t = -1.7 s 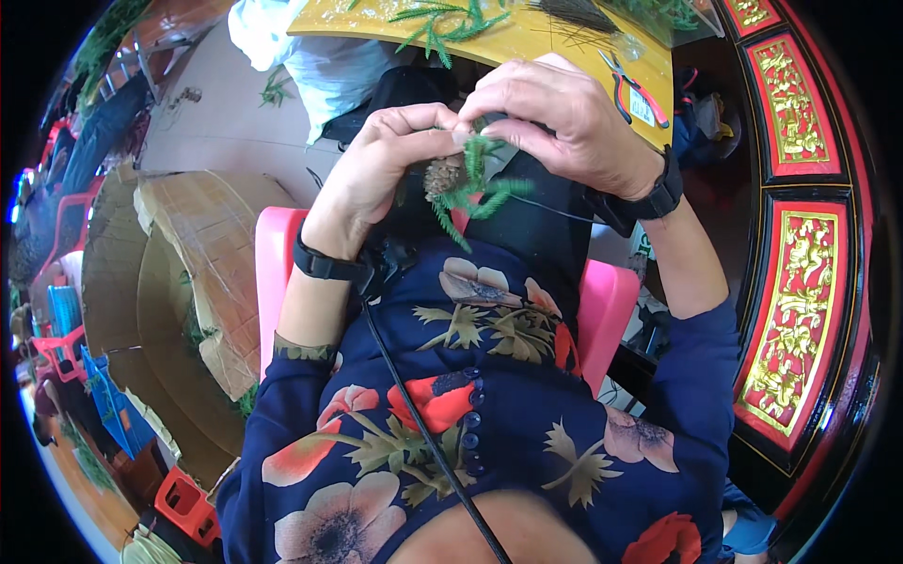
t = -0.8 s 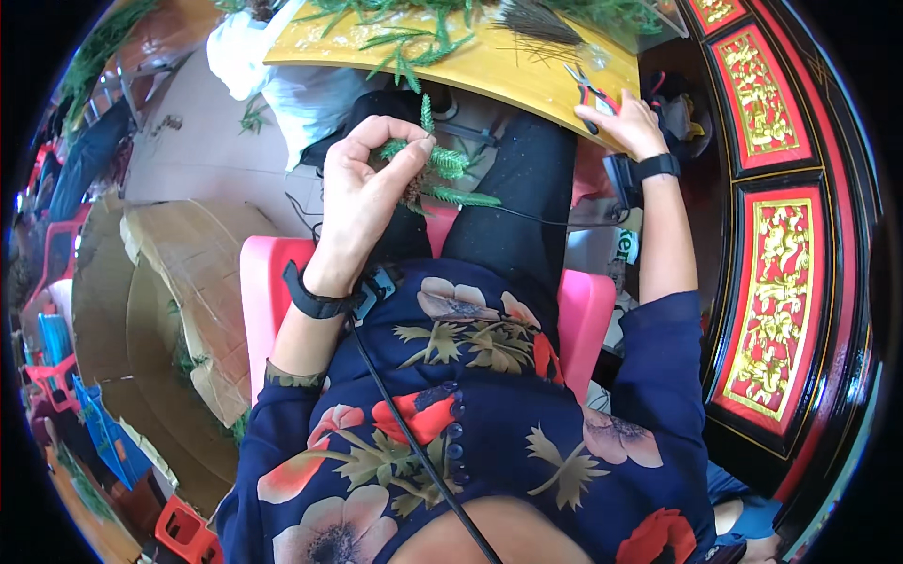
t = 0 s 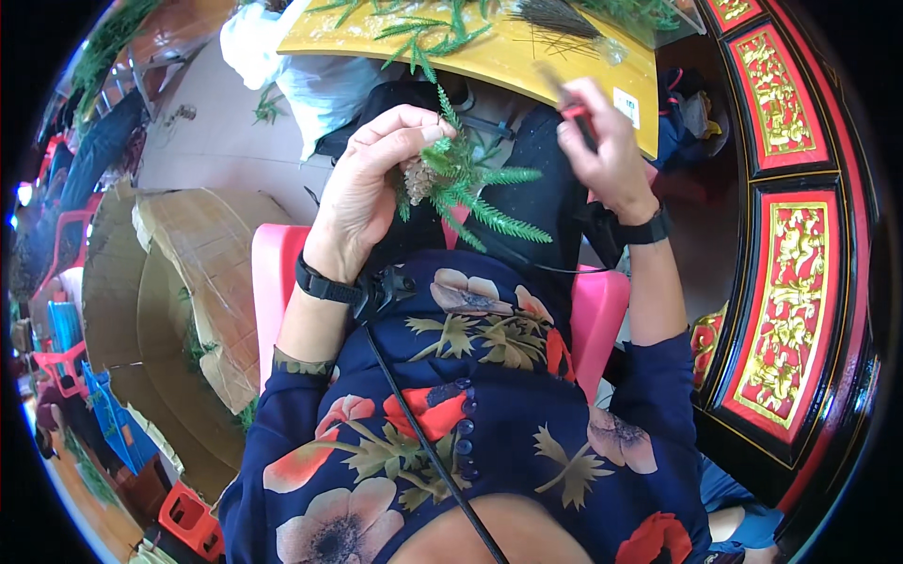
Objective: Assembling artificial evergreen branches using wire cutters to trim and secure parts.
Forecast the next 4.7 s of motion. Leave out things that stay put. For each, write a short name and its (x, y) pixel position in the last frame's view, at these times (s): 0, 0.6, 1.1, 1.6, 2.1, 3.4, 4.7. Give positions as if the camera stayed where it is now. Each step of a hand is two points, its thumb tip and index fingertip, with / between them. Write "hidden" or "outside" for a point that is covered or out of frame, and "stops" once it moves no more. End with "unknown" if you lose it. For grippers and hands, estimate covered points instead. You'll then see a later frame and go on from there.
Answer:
evergreen sprig with pine cone: (451, 176) (440, 211) (444, 170) (423, 135) (427, 139) (422, 149) (405, 123)
red and black pliers: (571, 110) (495, 131) (494, 119) (487, 120) (486, 132) (478, 111) (469, 126)
left hand: (423, 126)/(438, 132) (413, 144)/(440, 150) (437, 137)/(439, 134) (423, 114)/(419, 114) (423, 118)/(415, 115) (413, 114)/(416, 108) (395, 100)/(392, 85)
right hand: (562, 130)/(561, 96) (523, 139)/(489, 99) (517, 139)/(501, 117) (506, 156)/(507, 143) (507, 163)/(514, 144) (498, 130)/(505, 121) (488, 150)/(498, 137)

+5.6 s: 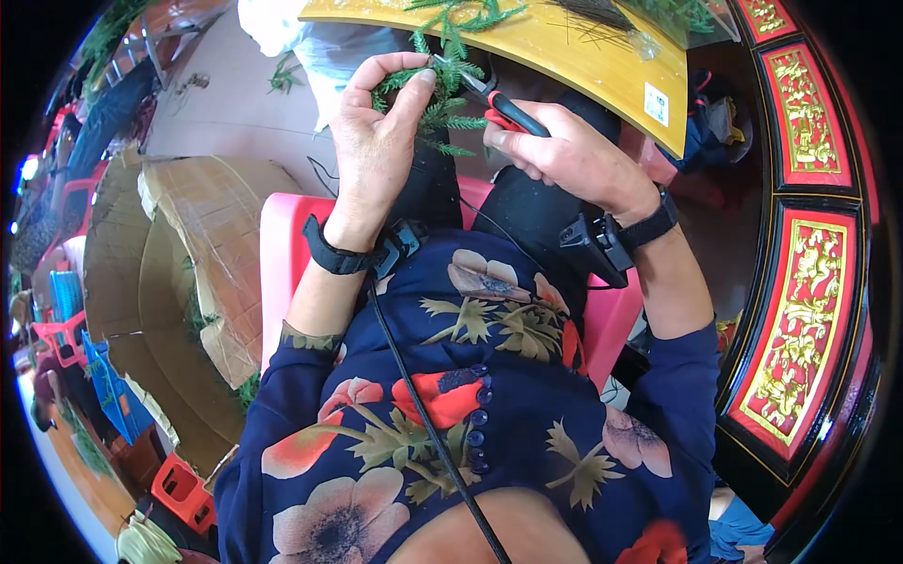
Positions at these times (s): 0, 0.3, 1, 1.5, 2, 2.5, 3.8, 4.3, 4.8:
evergreen sprig with pine cone: (437, 99) (439, 97) (440, 113) (439, 124) (439, 98) (447, 124) (436, 128) (444, 129) (460, 107)
red and black pliers: (494, 100) (494, 100) (504, 93) (493, 81) (499, 30) (492, 56) (500, 120) (504, 109) (537, 88)
left hand: (427, 75)/(428, 61) (428, 77)/(425, 64) (429, 78)/(431, 76) (417, 80)/(423, 79) (425, 80)/(422, 62) (439, 79)/(442, 74) (437, 94)/(384, 44) (442, 94)/(407, 48) (457, 101)/(445, 70)
right hand: (493, 138)/(503, 146) (494, 140)/(497, 148) (520, 121)/(529, 83) (540, 80)/(538, 61) (482, 66)/(486, 56) (456, 80)/(446, 75) (497, 156)/(495, 144) (499, 145)/(507, 130) (527, 126)/(540, 119)

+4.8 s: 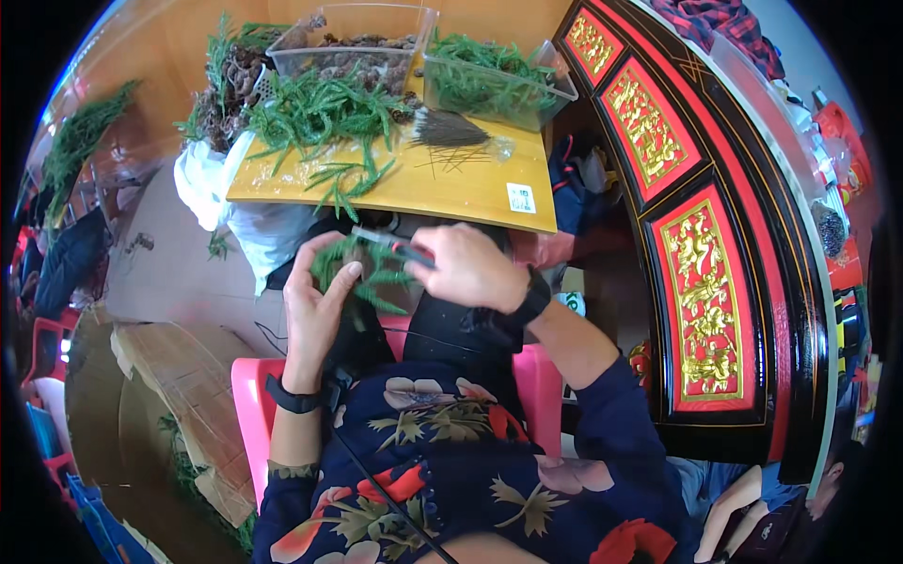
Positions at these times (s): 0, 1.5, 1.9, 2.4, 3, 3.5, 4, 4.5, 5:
red and black pliers: (399, 247) (528, 179) stops
small pine cone: hidden hidden hidden hidden (399, 143) (363, 228) (336, 242) (333, 249) (348, 255)
thin brown wire: hidden hidden hidden hidden (434, 171) (407, 194) (367, 231) (353, 256) (359, 250)
left hand: (356, 265)/(343, 240) (390, 270)/(374, 249) (410, 146)/(400, 132) (409, 126)/(403, 118) (401, 161)/(401, 134) (370, 239)/(361, 204) (338, 252)/(327, 216) (330, 258)/(311, 213) (339, 261)/(338, 231)
right hand: (412, 268)/(422, 258) (433, 193)/(432, 171) (414, 214)/(417, 187) (431, 212)/(429, 203) (443, 155)/(451, 155) (406, 197)/(397, 195) (388, 231)/(376, 221) (368, 253)/(365, 245) (369, 251)/(369, 241)

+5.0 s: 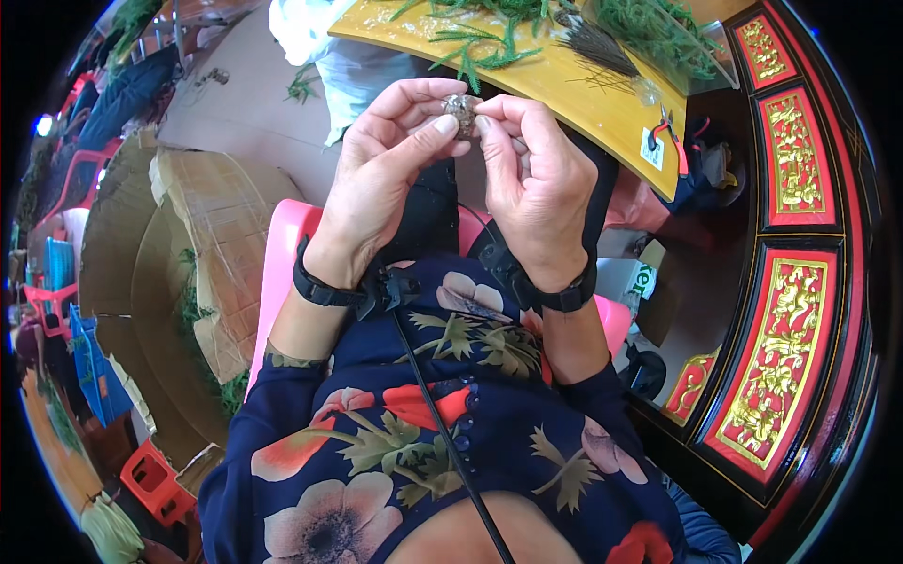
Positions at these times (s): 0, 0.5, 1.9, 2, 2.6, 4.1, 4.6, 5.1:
small pine cone: (459, 114) (435, 104) (444, 107) (443, 107) (442, 110) (455, 153) (462, 172) (435, 141)
thin brown wire: (476, 113) (463, 114) (471, 108) (471, 108) (464, 113) (481, 134) (468, 112) (451, 92)
left hand: (445, 117)/(454, 85) (402, 88)/(430, 73) (429, 109)/(439, 77) (429, 109)/(438, 77) (402, 94)/(431, 81) (438, 119)/(457, 127) (465, 148)/(466, 154) (423, 120)/(429, 119)
right hand: (488, 119)/(493, 107) (487, 124)/(492, 112) (497, 117)/(501, 109) (498, 116)/(502, 108) (486, 120)/(492, 113) (508, 131)/(505, 123) (476, 127)/(473, 118) (496, 108)/(478, 104)

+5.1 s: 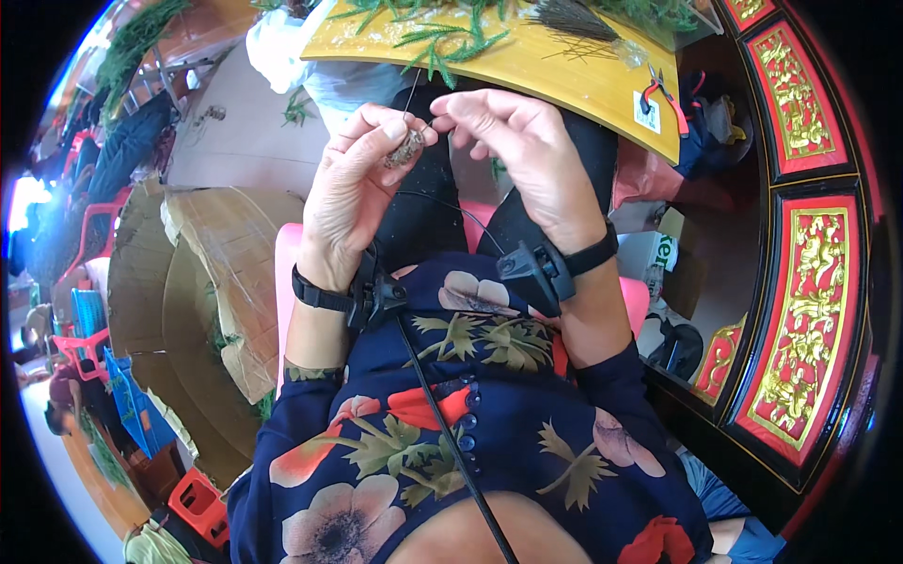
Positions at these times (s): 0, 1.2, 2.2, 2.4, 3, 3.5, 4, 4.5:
small pine cone: (405, 147) (425, 141) (425, 148) (426, 147) (414, 138) (429, 135) (435, 147) (424, 129)
thin brown wire: (411, 96) (439, 109) (427, 134) (428, 136) (435, 125) (445, 109) (446, 140) (433, 100)
left hand: (389, 129)/(395, 126) (418, 127)/(434, 141) (418, 132)/(429, 149) (420, 135)/(429, 150) (437, 137)/(432, 134) (437, 137)/(443, 135) (438, 148)/(446, 147) (438, 134)/(437, 126)
right hand: (457, 101)/(442, 101) (449, 120)/(447, 120) (448, 137)/(439, 121) (453, 134)/(441, 118) (454, 123)/(453, 114) (489, 107)/(476, 86) (469, 135)/(459, 119) (451, 119)/(445, 120)

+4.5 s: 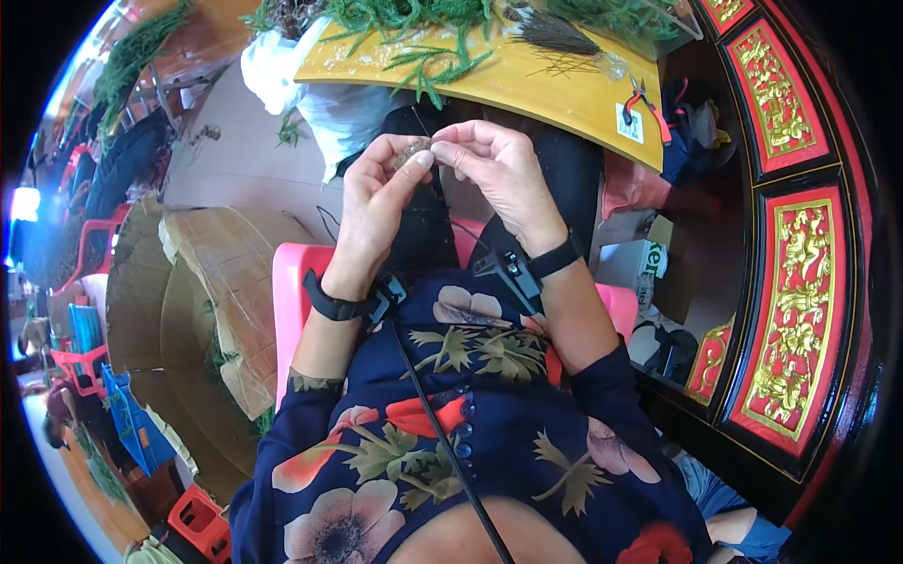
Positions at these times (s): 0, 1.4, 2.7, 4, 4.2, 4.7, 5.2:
small pine cone: (413, 154) (494, 149) (469, 182) (468, 162) (457, 153) (427, 131) (423, 131)
thin brown wire: (422, 125) (510, 121) hidden (459, 116) (440, 117) (397, 96) (396, 91)
green evergreen sprig: (437, 66) (439, 59) (480, 124) (489, 141) (473, 147) (446, 129) (447, 123)
left hand: (427, 158)/(426, 150) (441, 51)/(445, 43) (450, 124)/(450, 109) (449, 129)/(464, 127) (439, 134)/(450, 129) (393, 113)/(409, 105) (384, 109)/(403, 108)
right hand: (439, 144)/(433, 145) (518, 139)/(507, 139) (483, 155)/(480, 157) (488, 145)/(500, 141) (464, 149)/(481, 138) (431, 151)/(454, 118) (429, 142)/(454, 120)

